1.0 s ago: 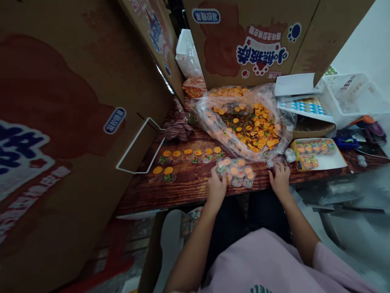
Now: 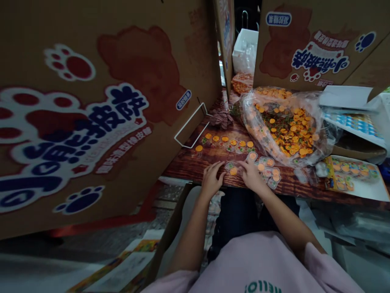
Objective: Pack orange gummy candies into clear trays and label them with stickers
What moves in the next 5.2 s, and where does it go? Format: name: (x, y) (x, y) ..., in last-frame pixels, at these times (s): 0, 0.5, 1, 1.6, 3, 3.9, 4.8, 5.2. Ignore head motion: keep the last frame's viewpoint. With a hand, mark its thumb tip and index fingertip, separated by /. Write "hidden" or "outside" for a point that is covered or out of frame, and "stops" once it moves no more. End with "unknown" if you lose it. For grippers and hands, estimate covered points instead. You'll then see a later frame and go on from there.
clear plastic tray: (231, 168) (226, 172) (222, 173) (222, 178) hidden hidden hidden hidden
orange gummy candy: (199, 148) (199, 148) (199, 148) (199, 148) (230, 173) (227, 172) hidden hidden
clear plastic tray: hidden hidden hidden hidden (304, 173) (225, 171) (224, 172) (228, 171)
left hand: (224, 172)/(224, 162) (227, 176)/(229, 166) (224, 183)/(221, 170) (221, 188)/(223, 176) (229, 177)/(224, 163) (228, 176)/(224, 169) (224, 178)/(225, 170) (234, 187)/(231, 170)
right hand: (242, 168)/(236, 164) (232, 172)/(231, 167) (225, 174)/(223, 173) (223, 186)/(222, 178) (295, 179)/(291, 173) (230, 165)/(225, 166) (226, 166)/(223, 165) (232, 183)/(229, 170)

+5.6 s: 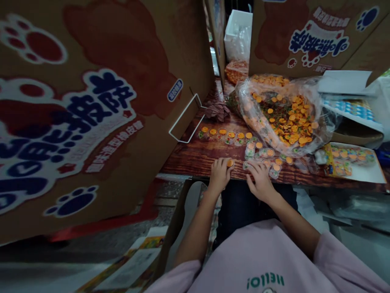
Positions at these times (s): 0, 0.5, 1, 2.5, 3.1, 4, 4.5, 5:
clear plastic tray: (229, 164) (254, 160) (253, 164) hidden hidden hidden hidden hidden
orange gummy candy: (249, 135) (249, 135) (249, 135) (249, 135) (250, 137) (230, 138) (214, 163) (212, 164)
clear plastic tray: hidden hidden hidden (308, 165) (307, 165) (312, 165) (220, 162) (215, 165)
left hand: (233, 167)/(232, 160) (262, 168)/(266, 162) (254, 166)/(254, 159) (267, 168)/(269, 160) (247, 143)/(254, 134) (233, 144)/(232, 138) (217, 168)/(213, 154) (217, 168)/(214, 160)
right hand: (249, 175)/(244, 170) (297, 169)/(299, 167) (297, 170)/(298, 167) (297, 172)/(298, 169) (301, 172)/(297, 169) (316, 173)/(310, 169) (222, 155)/(222, 161) (220, 159)/(219, 160)

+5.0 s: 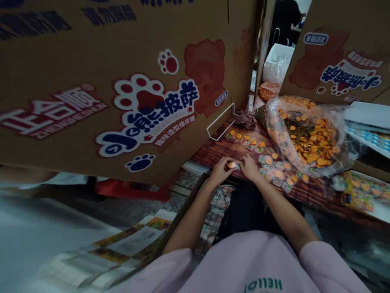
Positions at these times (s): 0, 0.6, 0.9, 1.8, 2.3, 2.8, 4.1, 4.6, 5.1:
left hand: (235, 169)/(234, 161) (235, 169)/(233, 159) (233, 168)/(226, 161) (236, 172)/(225, 161) (228, 166)/(230, 164) (231, 175)/(232, 161) (259, 153)/(259, 147) (262, 153)/(258, 149) (265, 150)/(263, 145)
right hand: (239, 161)/(238, 162) (238, 161)/(236, 161) (237, 164)/(236, 158) (239, 168)/(237, 159) (236, 168)/(236, 158) (230, 176)/(231, 162) (321, 194)/(323, 192) (321, 193)/(323, 196) (331, 194)/(332, 193)

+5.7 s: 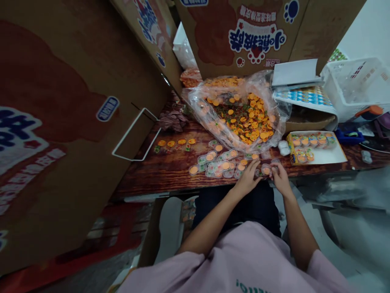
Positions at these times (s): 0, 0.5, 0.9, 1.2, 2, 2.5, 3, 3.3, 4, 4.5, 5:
clear plastic tray: (264, 170) (262, 171) (266, 171) (270, 170) (264, 171) (255, 168) stops
orange gummy candy: (182, 142) (182, 142) (182, 142) (182, 142) (182, 142) (182, 142) (178, 156) (177, 165) (174, 165) (178, 163) (179, 164)
clear plastic tray: hidden hidden hidden hidden hidden hidden (271, 166) (206, 157) (171, 166) (174, 164) (178, 166)
left hand: (261, 177)/(261, 161) (258, 177)/(262, 168) (263, 177)/(265, 171) (263, 176)/(267, 175) (273, 192)/(270, 169) (223, 158)/(215, 151) (194, 155)/(190, 150) (177, 169)/(176, 160) (172, 172)/(167, 162) (173, 174)/(173, 164) (179, 176)/(178, 162)
right hand: (272, 167)/(270, 166) (264, 167)/(265, 162) (271, 167)/(271, 166) (276, 168)/(276, 166) (278, 166)/(276, 160) (282, 169)/(281, 165) (270, 171)/(270, 162) (209, 159)/(202, 157) (174, 160)/(174, 158) (182, 160)/(179, 162) (183, 169)/(184, 169)

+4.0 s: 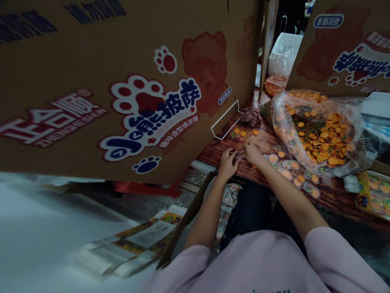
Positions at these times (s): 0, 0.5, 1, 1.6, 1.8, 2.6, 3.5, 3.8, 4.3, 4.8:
orange gummy candy: (239, 154) (245, 153) (246, 155) (247, 157) (254, 159) (258, 160) (258, 160) hidden hidden hidden
clear plastic tray: (239, 154) (242, 153) (245, 156) (245, 158) (251, 160) (254, 161) (254, 161) (254, 161) (254, 161) hidden
orange gummy candy: (255, 132) (255, 132) (255, 132) (255, 132) (255, 132) (255, 132) (255, 132) (256, 137) (240, 157) (235, 156)
clear plastic tray: hidden hidden hidden hidden hidden (332, 176) (336, 201) (335, 201) (274, 170) (234, 156)
left hand: (239, 159)/(239, 150) (240, 161)/(242, 153) (244, 165)/(247, 154) (249, 166)/(248, 157) (254, 166)/(252, 159) (254, 164)/(253, 163) (257, 144)/(256, 132) (256, 145)/(256, 138) (235, 160)/(236, 150) (234, 160)/(233, 149)
right hand: (243, 151)/(243, 148) (250, 153)/(247, 153) (249, 161)/(248, 161) (268, 192)/(263, 187) (319, 194)/(311, 190) (324, 177)/(327, 172) (334, 201)/(332, 198) (332, 199)/(333, 197) (274, 173)/(274, 169) (237, 155)/(236, 153)

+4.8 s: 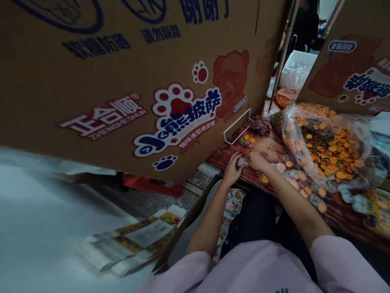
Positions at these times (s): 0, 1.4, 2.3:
clear plastic tray: (243, 162) (249, 167) (286, 191)
left hand: (243, 165)/(242, 155) (245, 165)/(246, 166) (296, 200)/(287, 193)
right hand: (246, 161)/(245, 159) (250, 165)/(247, 165) (322, 224)/(316, 221)

